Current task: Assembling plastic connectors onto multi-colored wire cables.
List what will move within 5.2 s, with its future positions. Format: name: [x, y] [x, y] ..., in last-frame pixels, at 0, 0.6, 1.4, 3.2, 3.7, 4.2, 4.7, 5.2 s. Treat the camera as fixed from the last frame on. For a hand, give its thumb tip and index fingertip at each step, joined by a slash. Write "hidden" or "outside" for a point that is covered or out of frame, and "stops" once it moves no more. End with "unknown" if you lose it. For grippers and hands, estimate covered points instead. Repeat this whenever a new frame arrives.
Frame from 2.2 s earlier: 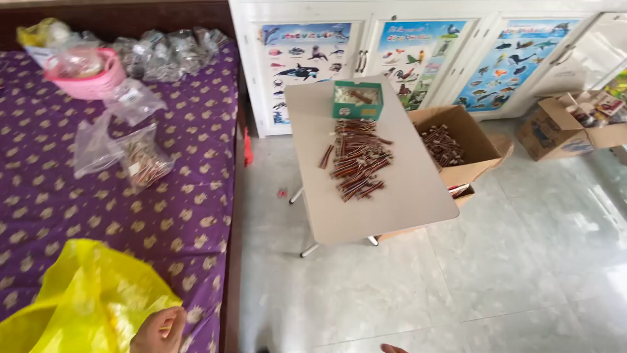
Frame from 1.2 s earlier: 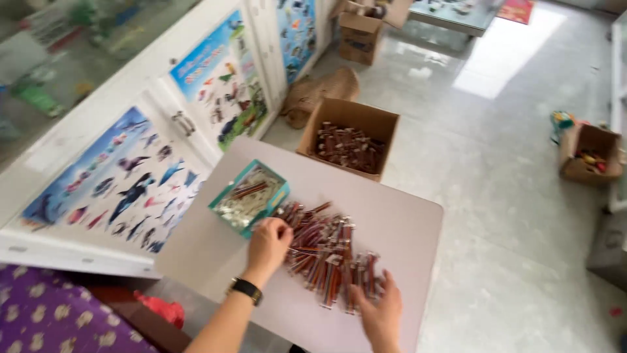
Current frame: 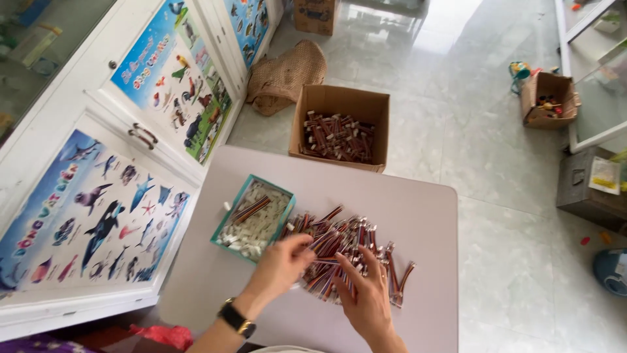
teal box of white connectors: [254, 219] [280, 182] [310, 174] [309, 196] stops
handful of white connectors: hidden hidden hidden [375, 332] [369, 334] [382, 321] [367, 311] [359, 315]
multi-colored wire cable: [252, 209] [274, 168] hidden hidden hidden hidden hidden hidden
multi-colored wire cable: hidden hidden hidden hidden hidden hidden [362, 290] [371, 273]
left hand: [307, 255]/[309, 242] [265, 176]/[264, 178] [289, 174]/[296, 165] unknown
right hand: [338, 281]/[340, 260] [266, 216]/[268, 207] [279, 194]/[291, 185] [397, 312]/[392, 298] [390, 314]/[384, 300] [402, 307]/[400, 298] [388, 283]/[363, 285] [366, 288]/[356, 292]

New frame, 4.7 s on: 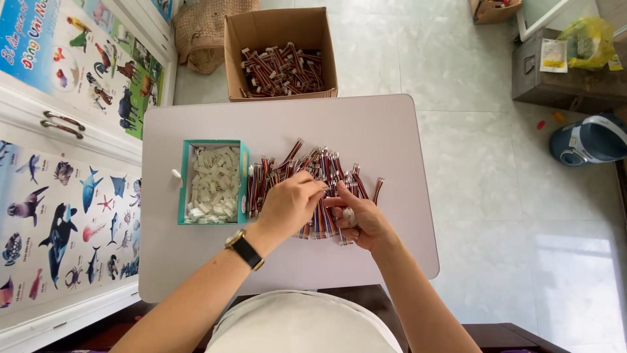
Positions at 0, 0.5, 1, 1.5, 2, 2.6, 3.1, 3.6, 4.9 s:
handful of white connectors: [349, 217] [346, 226] [344, 225] [343, 225] [346, 211] [348, 224] [360, 225] [360, 224] [351, 204]
multi-colored wire cable: [331, 206] [322, 184] [313, 191] [305, 213] [298, 215] [293, 205] [279, 209] [280, 209] [289, 204]
left hand: [320, 192]/[324, 188] [321, 194]/[327, 195] [319, 174]/[327, 173] [327, 194]/[335, 202] [326, 204]/[333, 204] [319, 200]/[327, 202] [316, 210]/[315, 215] [315, 216]/[315, 218] [311, 199]/[314, 211]
right hand: [344, 182]/[329, 203] [333, 202]/[328, 212] [326, 221]/[320, 220] [328, 180]/[324, 187] [333, 197]/[323, 185] [332, 193]/[326, 194] [339, 205]/[328, 200] [336, 205]/[328, 199] [327, 207]/[326, 201]

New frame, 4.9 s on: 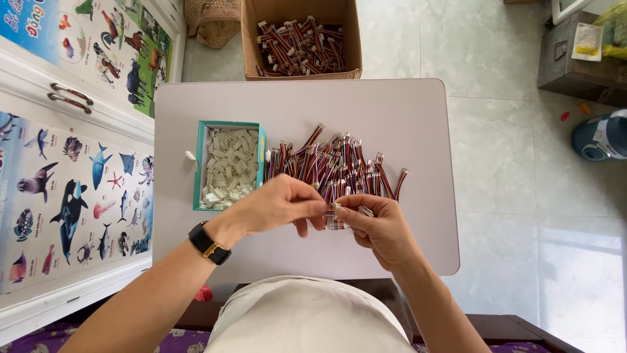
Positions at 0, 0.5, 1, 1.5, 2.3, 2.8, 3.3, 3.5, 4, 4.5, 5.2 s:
handful of white connectors: [365, 211] [364, 212] [357, 220] hidden hidden [418, 230] [403, 226] [396, 225] [381, 221] [396, 236] [398, 238]
multi-colored wire cable: [306, 216] [311, 210] [310, 213] [292, 225] [262, 244] stops
multi-colored wire cable: hidden hidden [386, 186] [386, 187] [388, 199] [398, 193] [363, 228] [354, 231] [330, 231] [316, 229] [315, 225]
white plastic connector: [336, 208] [335, 210] [329, 217] hidden hidden hidden hidden hidden hidden [280, 245] [280, 245]
left hand: [325, 205]/[328, 218] [325, 216]/[320, 233] [319, 220]/[313, 238] [287, 230]/[286, 225] [381, 197]/[388, 199] [399, 220]/[407, 211] [390, 209]/[394, 214] [382, 213]/[388, 219] [359, 218]/[366, 224] [351, 224]/[357, 227] [349, 223]/[354, 226]
right hand: [340, 213]/[339, 206] [342, 215]/[338, 206] [333, 220]/[330, 213] [389, 205]/[394, 208] [394, 218]/[386, 224] [395, 222]/[390, 224] [405, 197]/[393, 197] [381, 192]/[377, 189] [376, 206]/[359, 191] [375, 218]/[364, 210] [372, 220]/[360, 206]

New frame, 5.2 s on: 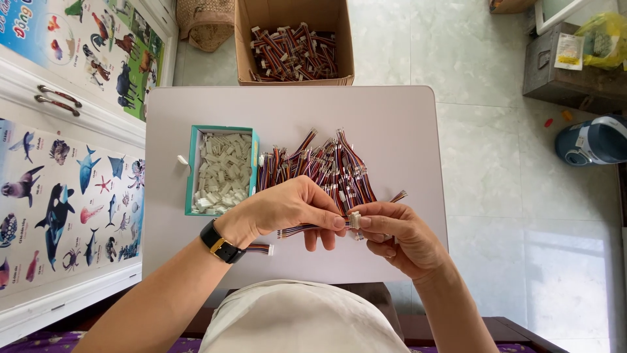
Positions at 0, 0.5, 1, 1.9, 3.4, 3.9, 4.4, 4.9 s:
handful of white connectors: [390, 241] [389, 230] [388, 218] [377, 222] [374, 255] [374, 249] [374, 244] [374, 238]
multi-colored wire cable: [308, 228] [319, 220] [324, 218] [324, 216] [236, 229] stops
multi-colored wire cable: hidden hidden hidden hidden [358, 212] [340, 226] [331, 233] [327, 231]
white plastic connector: [355, 221] [351, 216] [352, 211] [345, 216] [267, 222] stops
left hand: [342, 226]/[346, 229] [345, 229]/[347, 230] [345, 216]/[346, 229] [340, 223]/[336, 240] [352, 224]/[358, 220] [352, 212]/[363, 216] [351, 214]/[357, 221] [349, 233]/[353, 241]
right hand: [365, 223]/[352, 210] [360, 216]/[352, 206] [355, 215]/[353, 206] [350, 221]/[347, 213] [369, 228]/[367, 250] [361, 242]/[353, 242] [369, 191]/[357, 210] [364, 206]/[354, 208]

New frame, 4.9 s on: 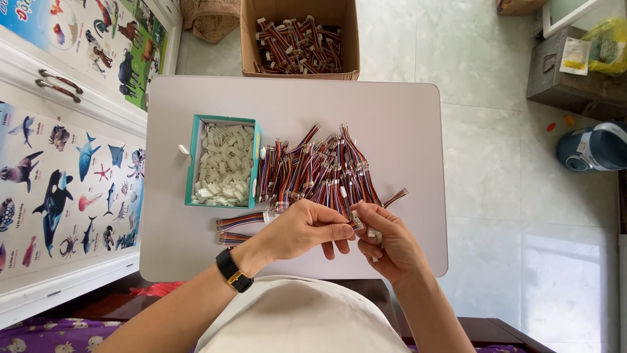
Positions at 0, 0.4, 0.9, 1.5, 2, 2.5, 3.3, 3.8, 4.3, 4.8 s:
multi-colored wire cable: [328, 227] [324, 228] [318, 228] [308, 228] [311, 222] [332, 214] [283, 226] [230, 219] stops
multi-colored wire cable: hidden hidden hidden hidden hidden hidden hidden [335, 204] [334, 208] [348, 199]
white plastic connector: [357, 220] [358, 224] [358, 227] [350, 225] [347, 223] [343, 219] [291, 229] [279, 223] [266, 217] [266, 217]
left hand: [350, 231]/[354, 239] [351, 229]/[352, 238] [349, 232]/[351, 239] [338, 233]/[340, 238] [337, 230]/[339, 235] [334, 230]/[332, 241] [277, 234]/[273, 241] [303, 230]/[302, 227] [327, 226]/[327, 230] [353, 222]/[362, 219]
right hand: [365, 204]/[355, 207] [357, 212]/[347, 214] [351, 208]/[337, 207] [359, 226]/[350, 212] [356, 224]/[348, 211] [346, 225]/[347, 218] [338, 228]/[339, 241] [335, 223]/[342, 227] [342, 224]/[345, 229] [347, 231]/[342, 239]

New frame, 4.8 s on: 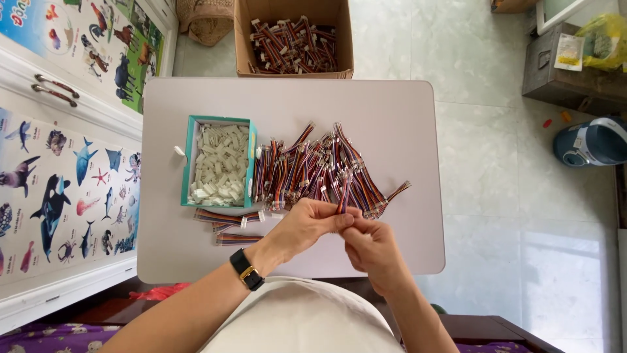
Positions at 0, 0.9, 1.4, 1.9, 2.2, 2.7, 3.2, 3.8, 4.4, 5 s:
handful of white connectors: hidden hidden [375, 223] [370, 241] [375, 243] [382, 247] [381, 249] hidden hidden hidden
multi-colored wire cable: [345, 196] [333, 237] [316, 223] [313, 238] [311, 232] [299, 234] [300, 235] [313, 224] [310, 223] [313, 216]
left hand: [349, 219]/[358, 215] [357, 218]/[365, 224] [340, 202]/[346, 207] [342, 225]/[347, 234] [341, 225]/[344, 230] [336, 232]/[340, 238] [332, 236]/[339, 238] [338, 233]/[335, 240] [331, 210]/[331, 221] [331, 222]/[330, 238]
right hand: [344, 228]/[340, 236] [360, 198]/[353, 194] [378, 179]/[346, 191] [356, 209]/[342, 211] [350, 221]/[338, 205] [358, 229]/[348, 214] [355, 229]/[345, 213] [349, 228]/[346, 217] [347, 225]/[348, 213] [345, 224]/[344, 213]

